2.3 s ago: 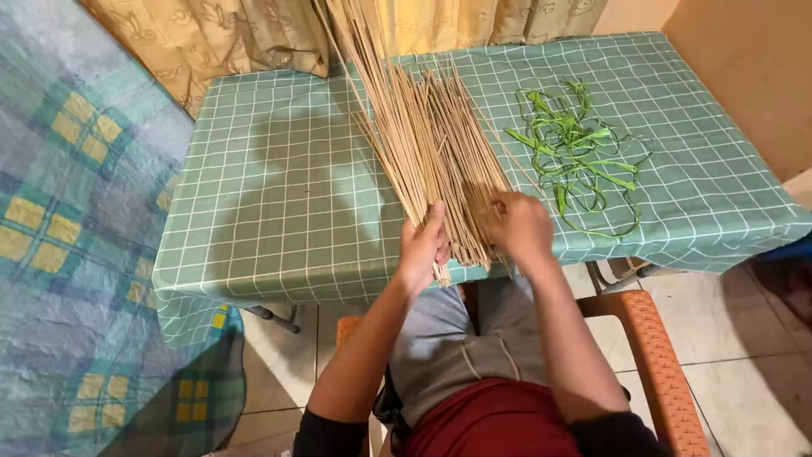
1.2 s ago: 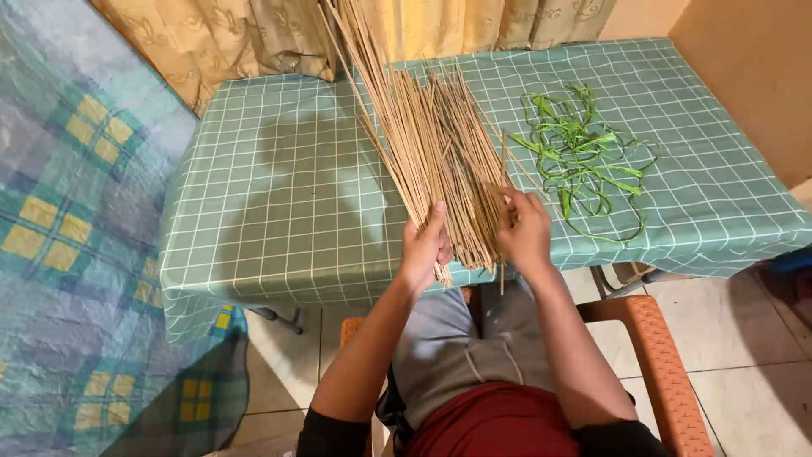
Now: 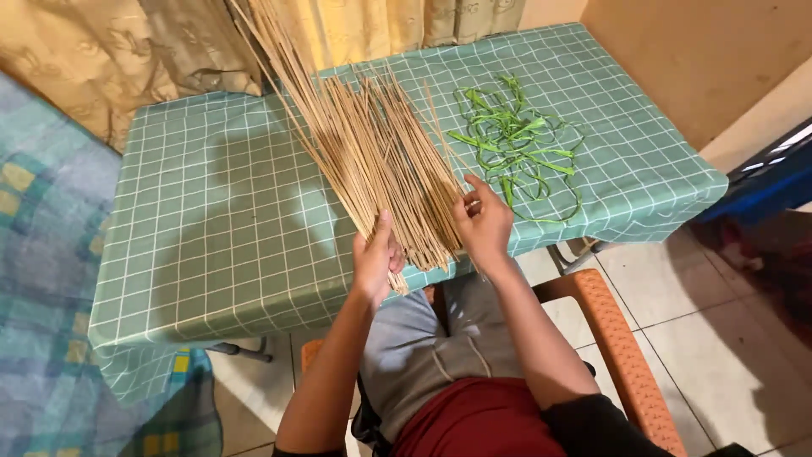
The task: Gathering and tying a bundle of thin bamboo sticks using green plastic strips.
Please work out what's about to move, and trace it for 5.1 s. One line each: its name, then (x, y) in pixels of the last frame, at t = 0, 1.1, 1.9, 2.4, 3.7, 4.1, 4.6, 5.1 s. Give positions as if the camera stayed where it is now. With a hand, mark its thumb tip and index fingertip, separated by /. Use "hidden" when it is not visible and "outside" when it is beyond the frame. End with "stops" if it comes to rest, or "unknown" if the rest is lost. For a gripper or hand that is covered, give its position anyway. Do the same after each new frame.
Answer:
thick bundle of bamboo sticks: (336, 150) (329, 154) (289, 159) (324, 158) (314, 153) (320, 155) (322, 148) (276, 153)
left hand: (384, 211)/(393, 242) (390, 222)/(384, 233) (372, 212)/(366, 219) (392, 214)/(386, 226) (386, 219)/(374, 227) (385, 215)/(376, 227) (384, 211)/(388, 235) (349, 210)/(370, 238)
right hand: (461, 203)/(466, 179) (419, 228)/(415, 220) (416, 318)/(412, 293) (407, 292)/(416, 271) (444, 227)/(442, 199) (471, 194)/(484, 179) (399, 264)/(399, 246) (415, 268)/(409, 271)

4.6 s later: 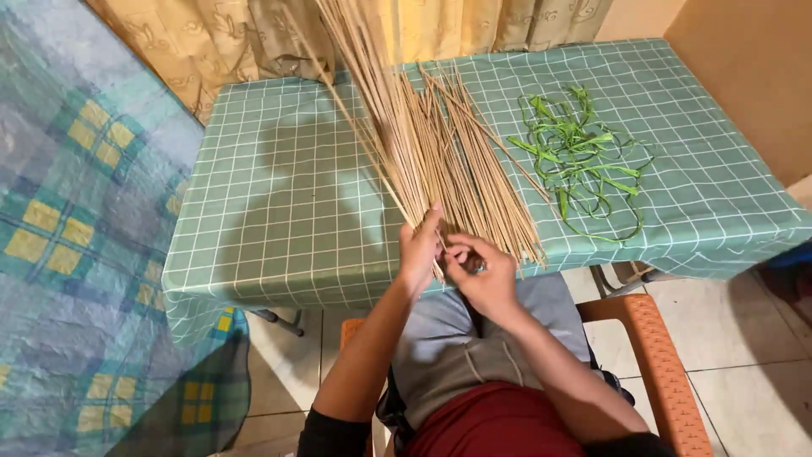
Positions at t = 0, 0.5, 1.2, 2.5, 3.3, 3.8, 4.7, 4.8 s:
thick bundle of bamboo sticks: (390, 137) (348, 137) (366, 142) (392, 142) (390, 139) (488, 130) (429, 138) (406, 136)
left hand: (439, 205)/(439, 228) (406, 198)/(422, 228) (464, 219)/(454, 251) (454, 208)/(449, 228) (454, 212)/(437, 228) (486, 253)/(486, 262) (507, 278)/(505, 267) (503, 275)/(500, 273)
right hand: (446, 257)/(449, 239) (463, 262)/(457, 265) (479, 257)/(463, 250) (476, 250)/(476, 238) (461, 257)/(465, 249) (434, 200)/(456, 170) (447, 223)/(441, 199) (449, 225)/(442, 195)

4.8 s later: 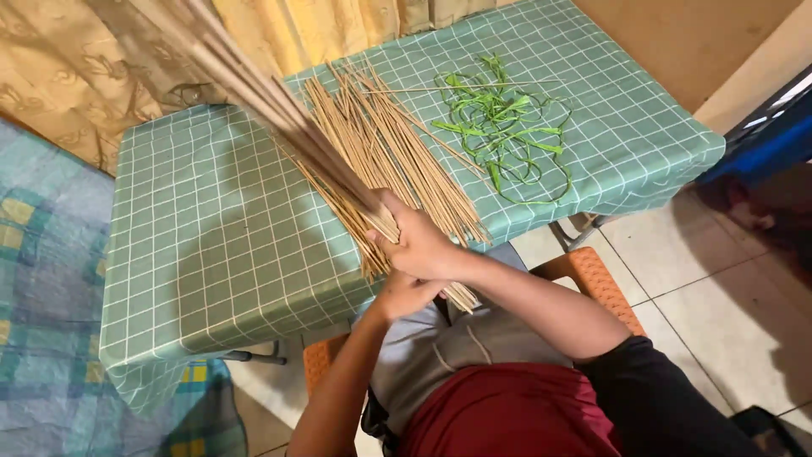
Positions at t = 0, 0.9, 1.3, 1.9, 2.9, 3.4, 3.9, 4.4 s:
thick bundle of bamboo sticks: (311, 150) (265, 190) (258, 237) (272, 257) (242, 268) (237, 293) (243, 288) (248, 276)
green plastic strip: hidden (529, 168) (468, 156) (436, 245) (424, 239) (431, 242) (432, 252) (439, 258)
left hand: (447, 263)/(446, 262) (414, 234)/(419, 253) (399, 227)/(415, 230) (391, 220)/(405, 222) (408, 245)/(421, 250) (412, 247)/(424, 250) (406, 252)/(419, 257) (412, 259)/(425, 263)
right hand: (376, 230)/(362, 203) (520, 203)/(522, 198) (466, 193)/(467, 188) (422, 264)/(418, 272) (436, 234)/(428, 231) (436, 247)/(425, 235) (446, 258)/(431, 248) (440, 233)/(433, 233)

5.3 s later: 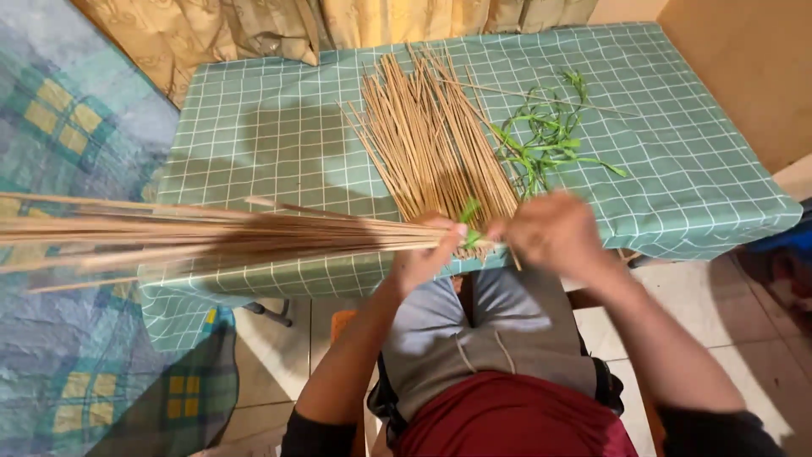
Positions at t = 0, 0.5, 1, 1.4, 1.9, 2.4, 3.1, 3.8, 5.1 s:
thick bundle of bamboo sticks: (247, 235) (253, 233) (236, 216) (327, 199) (306, 214) (299, 207) (275, 235) (296, 214) (255, 238)
green plastic strip: (472, 235) (459, 225) (454, 227) (474, 246) (474, 242) (479, 240) (485, 243) (473, 238) (462, 238)
left hand: (462, 230)/(463, 230) (454, 218)/(451, 218) (443, 214)/(444, 218) (461, 222)/(462, 231) (454, 223)/(457, 230) (467, 238)/(469, 235) (476, 243)/(476, 233) (476, 234)/(473, 222) (476, 241)/(471, 231)
right hand: (490, 243)/(479, 240) (477, 272)/(469, 265) (494, 255)/(491, 256) (463, 314)/(453, 311) (471, 305)/(457, 300) (496, 220)/(489, 219) (489, 223)/(495, 219) (486, 232)/(480, 226) (481, 240)/(470, 240)

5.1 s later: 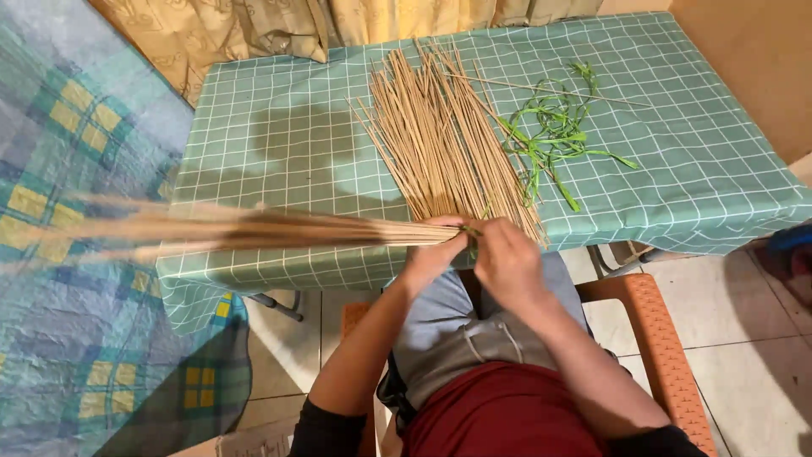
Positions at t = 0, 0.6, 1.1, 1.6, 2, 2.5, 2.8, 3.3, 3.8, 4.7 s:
thick bundle of bamboo sticks: (266, 230) (270, 244) (290, 235) (295, 186) (301, 169) (334, 132) (496, 122) (564, 136) (528, 122) (544, 148)
green plastic strip: (468, 230) (469, 236) (465, 228) (451, 237) (450, 240) (480, 257) hidden hidden hidden (594, 224)
left hand: (482, 233)/(477, 223) (469, 232)/(478, 220) (466, 216)/(455, 194) (436, 199)/(421, 181) (437, 201)/(422, 185) (475, 231)/(470, 196) (467, 220)/(455, 187) (455, 218)/(452, 199) (445, 219)/(446, 205) (429, 204)/(430, 202)
right hand: (487, 231)/(476, 231) (479, 230)/(473, 229) (477, 232)/(471, 235) (470, 244)/(462, 245) (466, 248)/(462, 251) (469, 253)/(461, 213) (536, 220)/(539, 183) (602, 230)/(600, 201) (560, 207)/(561, 174) (488, 205)/(501, 200)

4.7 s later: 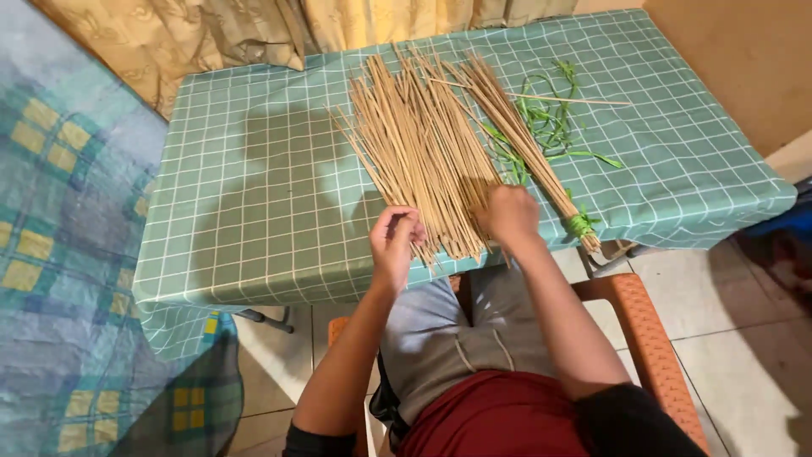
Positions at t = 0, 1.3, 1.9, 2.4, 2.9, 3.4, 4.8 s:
thin bunch of bamboo sticks: (488, 197) (371, 201) (364, 224) (343, 240) (352, 238) (365, 235) (360, 241)
left hand: (413, 215)/(415, 213) (420, 213)/(435, 220) (417, 222)/(426, 233) (373, 224)/(393, 235) (404, 225)/(414, 231) (418, 230)/(420, 226) (415, 237)/(422, 237)
right hand: (475, 212)/(487, 205) (448, 266)/(438, 251) (491, 243)/(475, 246) (495, 247)/(501, 239) (503, 243)/(503, 237) (533, 243)/(551, 223) (568, 237)/(576, 231)

